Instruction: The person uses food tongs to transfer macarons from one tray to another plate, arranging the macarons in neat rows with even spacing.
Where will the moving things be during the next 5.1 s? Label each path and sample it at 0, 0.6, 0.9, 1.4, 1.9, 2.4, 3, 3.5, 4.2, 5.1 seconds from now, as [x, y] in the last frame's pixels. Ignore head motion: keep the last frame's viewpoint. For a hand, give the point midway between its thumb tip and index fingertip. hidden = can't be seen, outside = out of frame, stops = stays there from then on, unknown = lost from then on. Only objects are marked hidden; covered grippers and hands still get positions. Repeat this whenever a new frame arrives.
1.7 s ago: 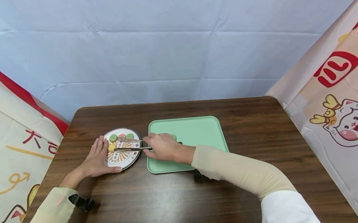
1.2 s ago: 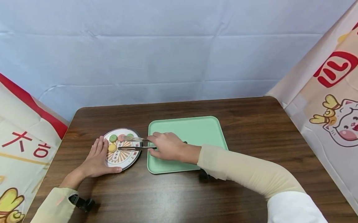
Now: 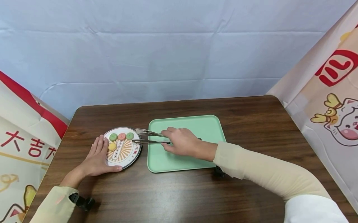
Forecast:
metal food tongs: [156, 138] [165, 137] [169, 137] [176, 137] [184, 139] [193, 142] [203, 144] [210, 145] [215, 147] [211, 148]
right hand: [166, 140] [175, 138] [179, 138] [185, 140] [194, 141] [202, 144] [212, 146] [219, 147] [224, 148] [219, 149]

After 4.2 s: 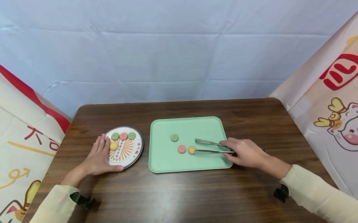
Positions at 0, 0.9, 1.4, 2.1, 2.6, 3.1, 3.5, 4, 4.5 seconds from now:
metal food tongs: [216, 148] [213, 149] [209, 150] [209, 150] [210, 150] [209, 146] [206, 143] [200, 141] [192, 140]
yellow macaron: [192, 150] [192, 150] [192, 150] [192, 149] [193, 148] [192, 144] [188, 141] [182, 139] [176, 138]
right hand: [226, 150] [221, 151] [218, 151] [218, 152] [219, 152] [218, 149] [215, 145] [208, 143] [202, 142]

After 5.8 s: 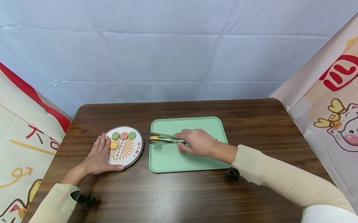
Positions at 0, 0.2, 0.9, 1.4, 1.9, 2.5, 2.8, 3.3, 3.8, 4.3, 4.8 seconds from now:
metal food tongs: [172, 139] [169, 140] [162, 140] [154, 141] [149, 141] [143, 143] [141, 143] [141, 144] [137, 144] [137, 145] [141, 144]
yellow macaron: [155, 138] [152, 138] [146, 139] [138, 140] [134, 141] [129, 142] [128, 142] [128, 143] [126, 144] stops
right hand: [181, 141] [178, 141] [171, 142] [163, 143] [158, 143] [153, 144] [152, 146] [152, 146] [148, 146] [148, 146] [153, 146]

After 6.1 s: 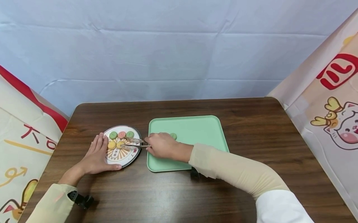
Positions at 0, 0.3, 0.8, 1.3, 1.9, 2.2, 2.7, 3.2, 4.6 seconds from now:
metal food tongs: [140, 144] [142, 144] [143, 143] [144, 142] [151, 141] [156, 140] [164, 138] [170, 138] [193, 143]
right hand: [152, 146] [153, 146] [154, 145] [155, 144] [162, 143] [167, 141] [174, 140] [181, 140] [203, 144]

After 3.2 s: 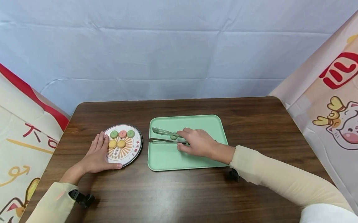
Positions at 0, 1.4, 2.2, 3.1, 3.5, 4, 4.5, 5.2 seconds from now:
metal food tongs: [171, 138] [194, 143] [200, 146] [197, 147] [195, 147] [195, 147] [195, 147] [193, 145]
right hand: [181, 139] [204, 144] [209, 146] [205, 148] [203, 148] stops

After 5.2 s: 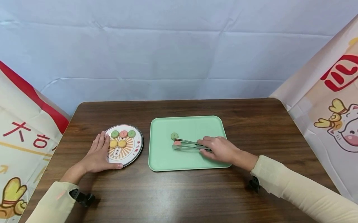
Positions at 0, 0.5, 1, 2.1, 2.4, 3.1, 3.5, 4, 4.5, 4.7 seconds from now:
metal food tongs: [194, 146] [192, 143] [189, 142] [181, 141] [178, 140] [172, 140] [167, 141] [161, 141] [158, 139] [156, 139]
pink macaron: [177, 143] [176, 141] [172, 140] [165, 138] [162, 138] [156, 138] [151, 139] [145, 139] [142, 137] [140, 137]
right hand: [202, 147] [200, 146] [198, 145] [190, 143] [187, 143] [181, 143] [176, 143] [170, 143] [167, 141] [165, 141]

